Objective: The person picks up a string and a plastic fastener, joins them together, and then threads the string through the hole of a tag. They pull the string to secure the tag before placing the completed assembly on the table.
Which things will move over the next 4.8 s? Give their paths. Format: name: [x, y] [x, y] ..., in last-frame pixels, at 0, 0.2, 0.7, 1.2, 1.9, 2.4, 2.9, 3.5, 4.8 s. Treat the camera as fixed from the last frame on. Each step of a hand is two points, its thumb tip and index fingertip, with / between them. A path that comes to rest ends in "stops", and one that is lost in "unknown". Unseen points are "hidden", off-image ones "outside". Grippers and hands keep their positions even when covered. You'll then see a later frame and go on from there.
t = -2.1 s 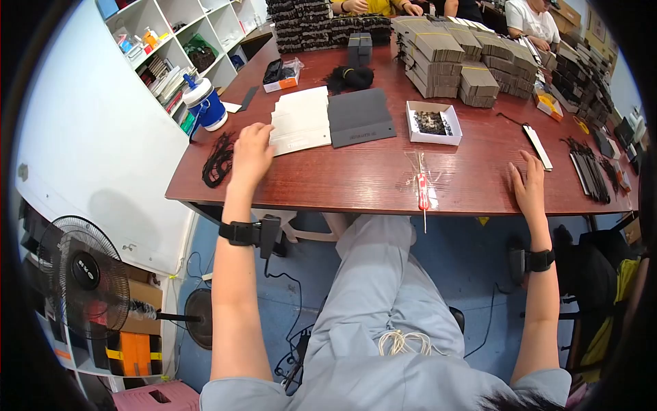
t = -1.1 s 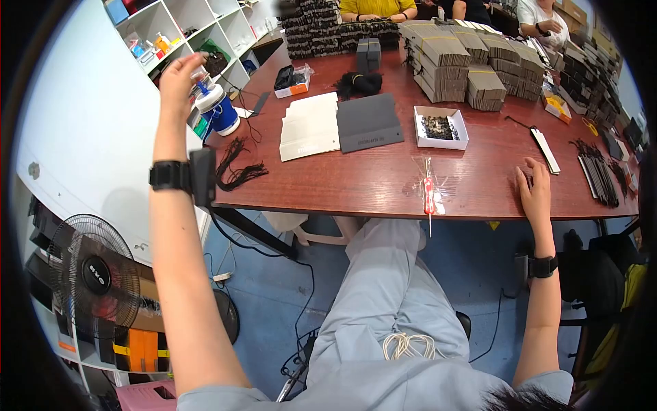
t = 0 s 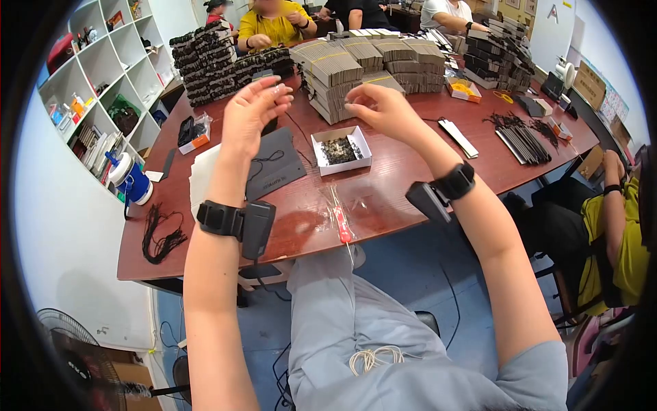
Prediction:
black string: [296, 125] [302, 147] [313, 138] [323, 142] [321, 138] [319, 138] [316, 134] [314, 132] [322, 134]
left hand: [278, 91]/[280, 81] [290, 112]/[291, 103] [308, 135]/[311, 136] [323, 144]/[325, 145] [318, 141]/[321, 142] [316, 140]/[319, 139] [309, 132]/[317, 128] [308, 134]/[316, 131] [319, 143]/[324, 135]
right hand: [349, 114]/[351, 104] [334, 154]/[335, 139] [344, 138]/[341, 134] [330, 132]/[324, 131] [327, 140]/[320, 137] [328, 142]/[322, 139] [326, 147]/[308, 134] [391, 87]/[382, 93] [328, 132]/[317, 128]

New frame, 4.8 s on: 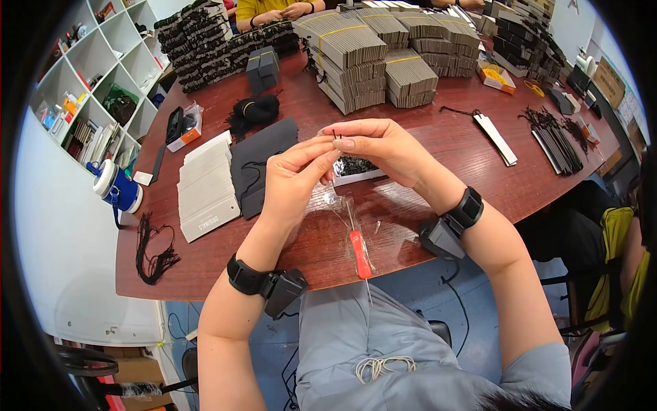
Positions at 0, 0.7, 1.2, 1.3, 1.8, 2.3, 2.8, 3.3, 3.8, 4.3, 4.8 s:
black string: [337, 142] [339, 145] [342, 149] [343, 153] [345, 154] [349, 159] [350, 155] [334, 141] [330, 141] [332, 138] [337, 139]
left hand: [332, 155]/[339, 142] [335, 153]/[340, 145] [348, 161]/[356, 159] [348, 164]/[357, 165] [333, 155]/[339, 139] [335, 163]/[345, 164] [332, 154]/[347, 157] [331, 155]/[334, 145] [321, 145]/[333, 142] [314, 141]/[323, 140] [321, 144]/[332, 140]
right hand: [345, 140]/[329, 131] [351, 128]/[337, 128] [352, 128]/[342, 129] [341, 141]/[336, 137] [342, 142]/[333, 140] [343, 145]/[332, 149] [347, 137]/[335, 143] [344, 126]/[342, 122] [346, 147]/[344, 138] [359, 121]/[348, 114] [342, 145]/[342, 132]

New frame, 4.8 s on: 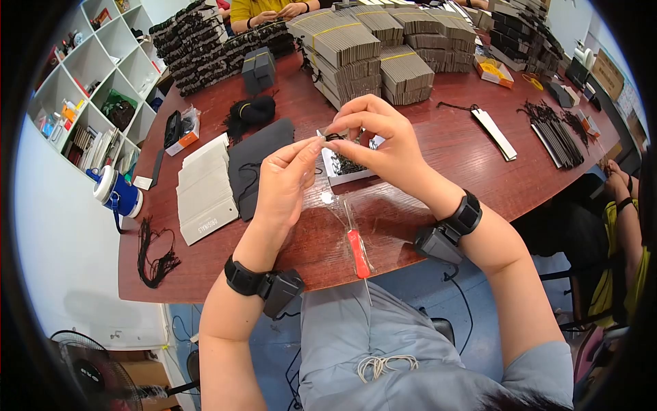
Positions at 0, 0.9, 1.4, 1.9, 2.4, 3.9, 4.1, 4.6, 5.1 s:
black string: [331, 139] [324, 135] [327, 156] [332, 168] [331, 171] [328, 139] [325, 139] [330, 140] [330, 132]
left hand: [314, 144]/[326, 139] [309, 143]/[317, 140] [323, 150]/[331, 153] [314, 149]/[321, 152] [294, 144]/[305, 133] [312, 146]/[319, 137] [313, 146]/[317, 137] [319, 148]/[321, 134] [320, 149]/[325, 131]
right hand: [335, 145]/[335, 131] [341, 148]/[336, 142] [335, 148]/[340, 141] [338, 155]/[350, 148] [340, 156]/[344, 145] [339, 137]/[330, 147] [336, 139]/[328, 146] [338, 141]/[329, 144] [343, 128]/[338, 125]

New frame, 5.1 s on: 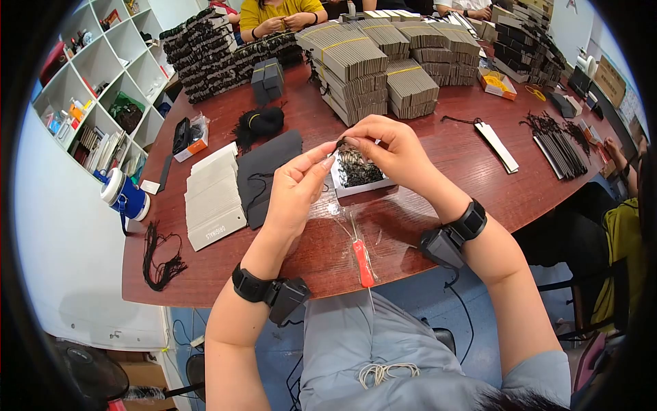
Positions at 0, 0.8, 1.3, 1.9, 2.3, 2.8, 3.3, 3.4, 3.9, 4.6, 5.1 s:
black string: [339, 146] [333, 151] [335, 149] [331, 148] [334, 146] [329, 151] [341, 151] [340, 144] [350, 133] [341, 160] [377, 120]
left hand: [329, 162]/[334, 145] [321, 156]/[327, 152] [320, 155]/[327, 152] [313, 150]/[320, 150] [315, 151]/[322, 150] [312, 151]/[318, 152] [321, 156]/[325, 157] [322, 158]/[325, 158] [309, 154]/[312, 153] [307, 153]/[311, 154] [262, 132]/[266, 131]
right hand: [352, 142]/[346, 140] [357, 151]/[338, 135] [347, 153]/[335, 142] [350, 149]/[346, 143] [352, 137]/[342, 141] [348, 147]/[341, 145] [360, 137]/[358, 133] [373, 121]/[367, 115] [389, 123]/[391, 120] [360, 169]/[360, 162] [389, 98]/[374, 101]

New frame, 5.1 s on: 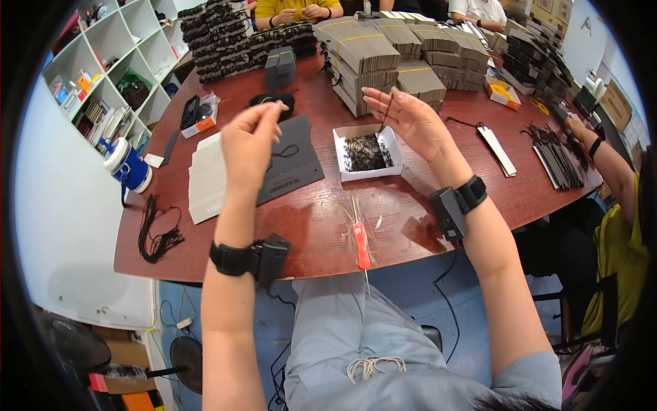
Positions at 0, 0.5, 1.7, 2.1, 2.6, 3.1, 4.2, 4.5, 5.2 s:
black string: [387, 110] [416, 117] [418, 124] [416, 131] [367, 115] [351, 184] [417, 298] [399, 305] [389, 293]
off-white paper tag: [208, 212] [228, 204] [305, 174] [293, 174] [329, 103] [355, 259] [361, 304] stops
dark grey paper tag: [293, 184] [293, 184] [293, 184] [283, 177] [328, 151] hidden hidden hidden hidden
left hand: [278, 109]/[282, 109] [225, 221]/[221, 198] [291, 188]/[289, 167] [287, 182]/[284, 166] [328, 145]/[340, 124] [352, 283]/[342, 237] [356, 313]/[349, 295] [358, 312]/[350, 295] [362, 313]/[351, 291]
right hand: [400, 91]/[385, 92] [425, 78]/[423, 85] [419, 82]/[416, 85] [412, 84]/[408, 89] [375, 117]/[359, 111] [391, 232]/[350, 167] [420, 308]/[413, 289] [403, 318]/[396, 299] [385, 305]/[387, 284]

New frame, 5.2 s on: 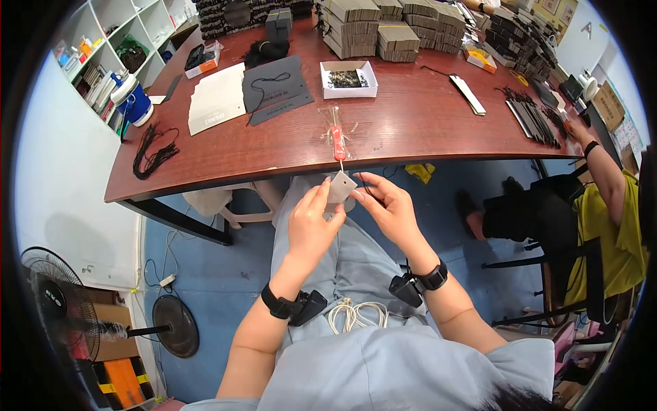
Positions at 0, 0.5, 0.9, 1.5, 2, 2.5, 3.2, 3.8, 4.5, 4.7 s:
left hand: [338, 207]/[328, 179] [345, 203]/[330, 180] [348, 203]/[330, 175] [354, 205]/[337, 175] [351, 205]/[334, 175] [348, 205]/[331, 176] [356, 199]/[339, 174] [353, 197]/[331, 175] [347, 190]/[327, 168] [348, 190]/[329, 169]
right hand: [359, 194]/[361, 177] [358, 188]/[355, 178] [357, 186]/[353, 181] [360, 190]/[356, 183] [359, 186]/[355, 178] [355, 188]/[351, 183] [363, 188]/[359, 179] [360, 178]/[356, 173] [350, 187]/[351, 174] [358, 184]/[364, 176]

